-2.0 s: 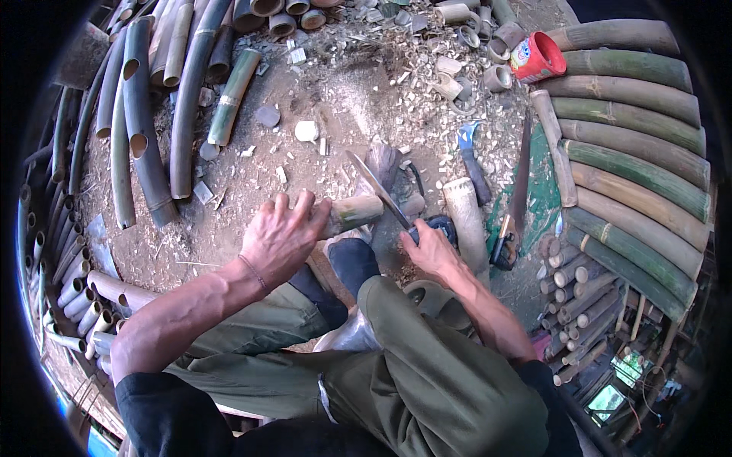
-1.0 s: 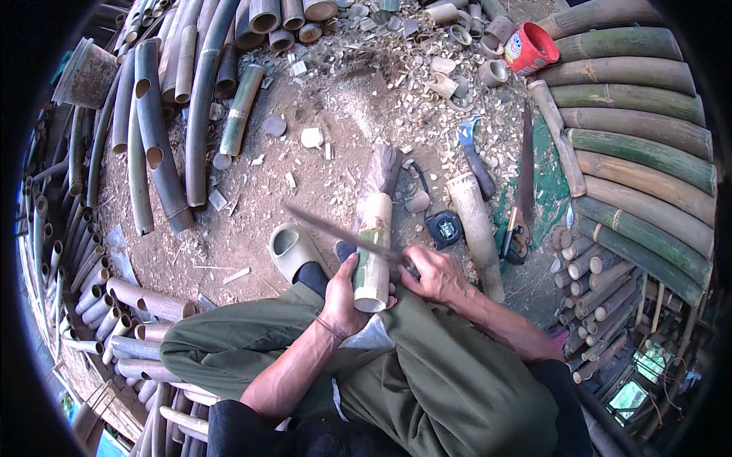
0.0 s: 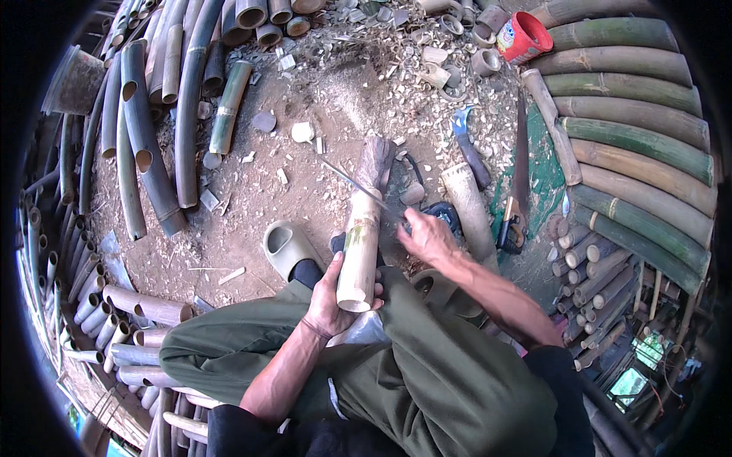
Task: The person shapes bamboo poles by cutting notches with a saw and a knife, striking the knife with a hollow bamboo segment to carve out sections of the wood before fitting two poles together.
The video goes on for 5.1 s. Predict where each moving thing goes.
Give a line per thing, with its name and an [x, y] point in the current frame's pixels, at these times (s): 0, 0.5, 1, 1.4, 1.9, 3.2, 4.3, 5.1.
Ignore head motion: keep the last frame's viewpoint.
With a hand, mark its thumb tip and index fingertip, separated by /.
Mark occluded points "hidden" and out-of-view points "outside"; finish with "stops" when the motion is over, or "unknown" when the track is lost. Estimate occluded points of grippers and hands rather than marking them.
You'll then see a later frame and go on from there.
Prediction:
short pale shaved bamboo tube: [360, 249] [361, 247] [358, 248] [359, 246] [356, 245] [354, 246] [360, 246] [248, 95]
machete with wooden handle: [366, 192] [367, 190] [369, 202] [337, 266] [341, 257] [336, 260] [362, 246] [436, 198]
left hand: [335, 254]/[373, 261] [331, 246]/[374, 256] [338, 249]/[375, 255] [336, 247]/[372, 254] [333, 242]/[370, 250] [330, 238]/[369, 252] [334, 243]/[370, 252] [280, 190]/[256, 173]
right hand: [401, 232]/[409, 226] [402, 230]/[410, 225] [398, 235]/[408, 230] [385, 266]/[392, 257] [383, 261]/[393, 252] [380, 259]/[387, 252] [391, 250]/[398, 240] [443, 240]/[451, 236]

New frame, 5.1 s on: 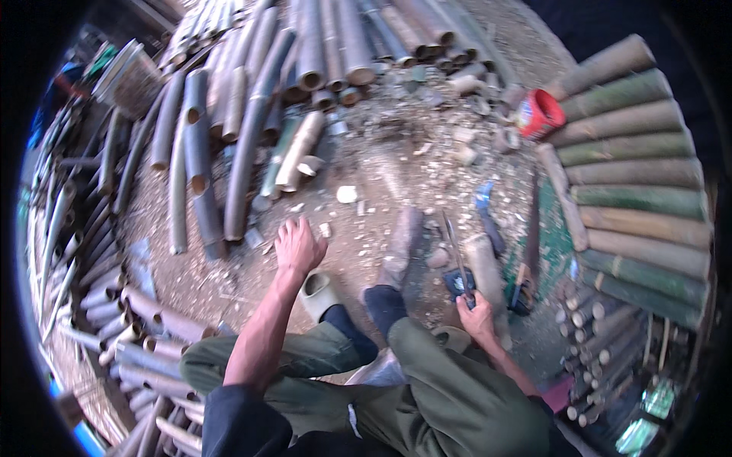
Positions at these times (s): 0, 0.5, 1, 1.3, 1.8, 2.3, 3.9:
machete with wooden handle: [455, 260] [518, 219] [510, 220] stops
dark wooden log block: [401, 246] [409, 240] [329, 225] [344, 227] [373, 205] [378, 193] [378, 193]
small dark wood piece: hidden hidden [373, 257] [327, 247] [253, 230] [335, 301] hidden
long blue-grey bamboo pole: [249, 128] [249, 128] [249, 128] [249, 128] [249, 128] [370, 158] [379, 171]
long grey notched bamboo pole: [154, 380] [154, 380] [154, 380] [154, 380] [154, 380] [154, 380] [171, 369]
left hand: [322, 240]/[301, 222] [398, 279]/[375, 259] [368, 232]/[345, 253] [338, 227]/[332, 240] [258, 203]/[238, 194] [340, 319]/[337, 302] [200, 348]/[211, 339]
right hand: [459, 298]/[466, 295] [507, 250]/[525, 235] [460, 266]/[472, 242] [383, 267]/[384, 220] [419, 203]/[402, 170] [381, 237]/[397, 219] [394, 265]/[406, 247]

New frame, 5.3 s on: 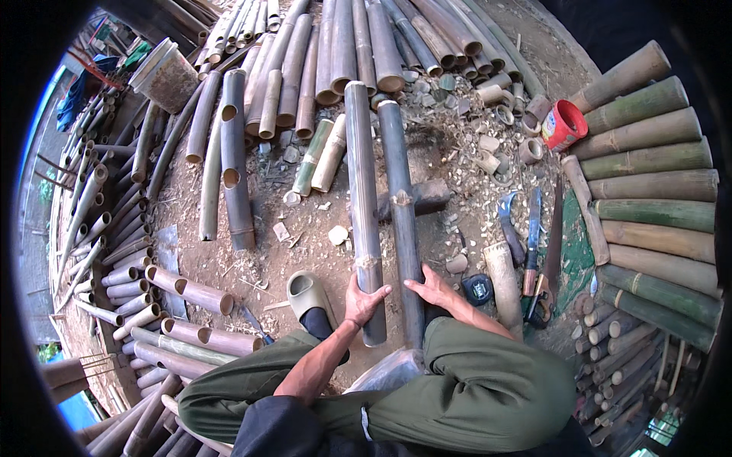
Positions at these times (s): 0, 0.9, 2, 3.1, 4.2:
long grey notched bamboo pole: [364, 211] [376, 221] [380, 221] [380, 215] [380, 209]
short curved knife with dark handle: [510, 230] [507, 219] [523, 276] [517, 247] [429, 225]
left hand: [392, 287]/[366, 269] [407, 304]/[372, 282] [409, 291]/[376, 269] [411, 287]/[380, 265] [410, 295]/[374, 274]
right hand: [404, 281]/[419, 264] [502, 235]/[514, 226] [516, 274]/[521, 260] [510, 263]/[508, 243] [430, 231]/[436, 230]

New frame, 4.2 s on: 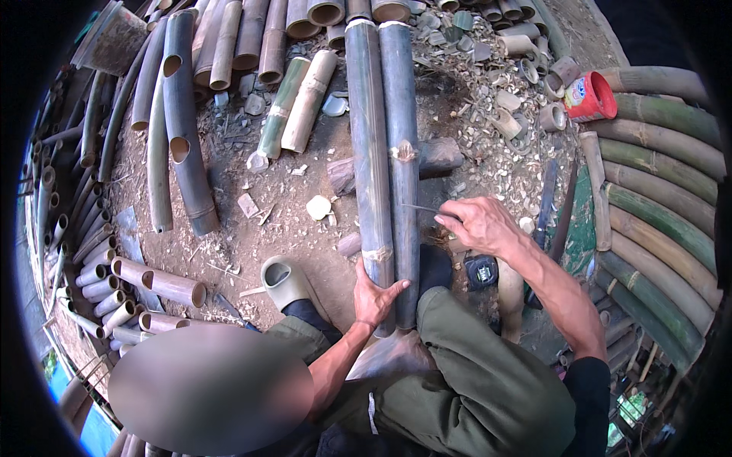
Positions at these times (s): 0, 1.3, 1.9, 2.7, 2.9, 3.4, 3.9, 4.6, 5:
machete with wooden handle: [546, 208] [546, 208] [546, 208] [547, 218] [547, 213] [633, 148] [616, 142] [425, 130] [425, 130]
long grey notched bamboo pole: [372, 174] [304, 141] [167, 246] stops
short curved knife with dark handle: [440, 211] [495, 173] [483, 185] [483, 185] [483, 185] [483, 185] [483, 185] [486, 176] [505, 170]
short green bamboo tube: [282, 107] [282, 107] [282, 107] [282, 107] [282, 107] [282, 107] [282, 107] [296, 143] [318, 154]
left hand: [408, 282]/[364, 254] [374, 261]/[330, 239] [179, 240]/[163, 254] [405, 224]/[382, 214] [415, 228]/[387, 215] [418, 242]/[409, 232] [359, 200]/[342, 197] [267, 143]/[306, 143] [337, 144]/[328, 131]
right hand: [441, 219]/[447, 216] [490, 179]/[506, 159] [507, 278]/[526, 259] [514, 261]/[533, 247] [524, 253]/[541, 241] [631, 160]/[634, 163] [618, 157]/[613, 162] [469, 180]/[494, 166] [482, 175]/[504, 158]

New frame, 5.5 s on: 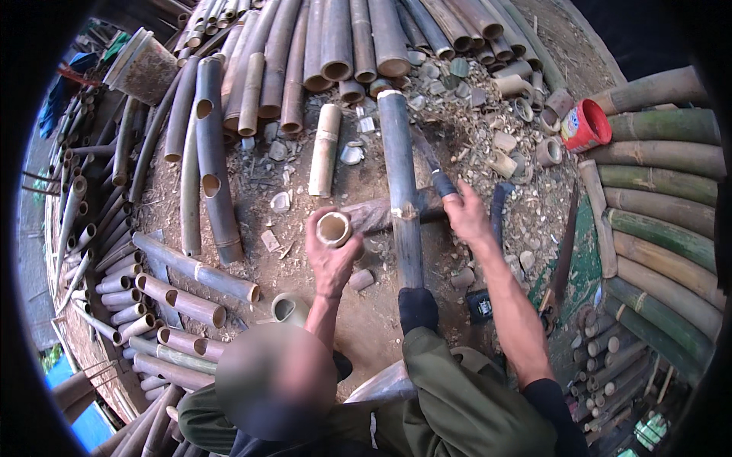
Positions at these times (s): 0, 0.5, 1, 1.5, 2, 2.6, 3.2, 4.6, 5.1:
machete with wooden handle: [433, 168] [521, 200] [446, 235] [446, 212] [319, 167] [348, 221] [353, 230] [354, 203] [354, 274]
short green bamboo tube: [334, 232] [365, 256] [368, 263] [368, 293] stops
thick pale bamboo mallet: [509, 316] [509, 316] [509, 316] [509, 316] [506, 302] [566, 240] [469, 185] [577, 164] [504, 201]
left hand: [352, 235]/[323, 214] [376, 278]/[337, 246] [385, 287]/[347, 256] [414, 263]/[376, 235] [321, 213]/[314, 220] [332, 226]/[302, 225] [333, 237]/[308, 236] [344, 209]/[309, 199] [325, 284]/[318, 279]
right hand: [438, 208]/[453, 184] [504, 240]/[504, 221] [480, 240]/[484, 235] [470, 266]/[483, 220] [497, 345]/[524, 328] [547, 313]/[542, 274] [468, 265]/[492, 200] [550, 221]/[567, 181] [492, 272]/[516, 218]

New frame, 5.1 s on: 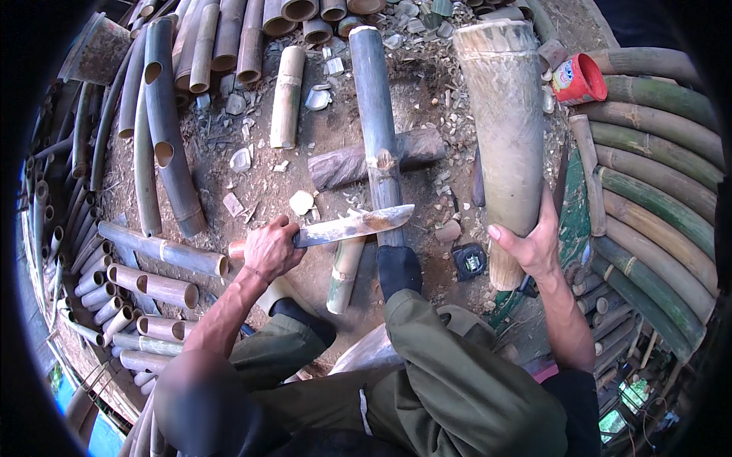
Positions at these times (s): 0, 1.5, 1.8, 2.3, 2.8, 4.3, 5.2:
machete with wooden handle: [332, 231] [323, 223] [325, 220] [331, 214] [331, 210] [309, 185] [283, 223]
thick pale bamboo mallet: [508, 149] [402, 325] [398, 298] [424, 287] [433, 252] [394, 171] [386, 202]
left hand: [300, 244]/[291, 238] [292, 229]/[287, 227] [293, 232]/[288, 228] [295, 224]/[288, 221] [302, 221]/[289, 209] [301, 187]/[265, 190] [296, 226]/[286, 216]
right hand: [494, 230]/[519, 168] [446, 278]/[419, 268] [457, 280]/[427, 253] [450, 271]/[430, 262] [477, 262]/[461, 217] [434, 216]/[431, 151] [451, 235]/[440, 178]

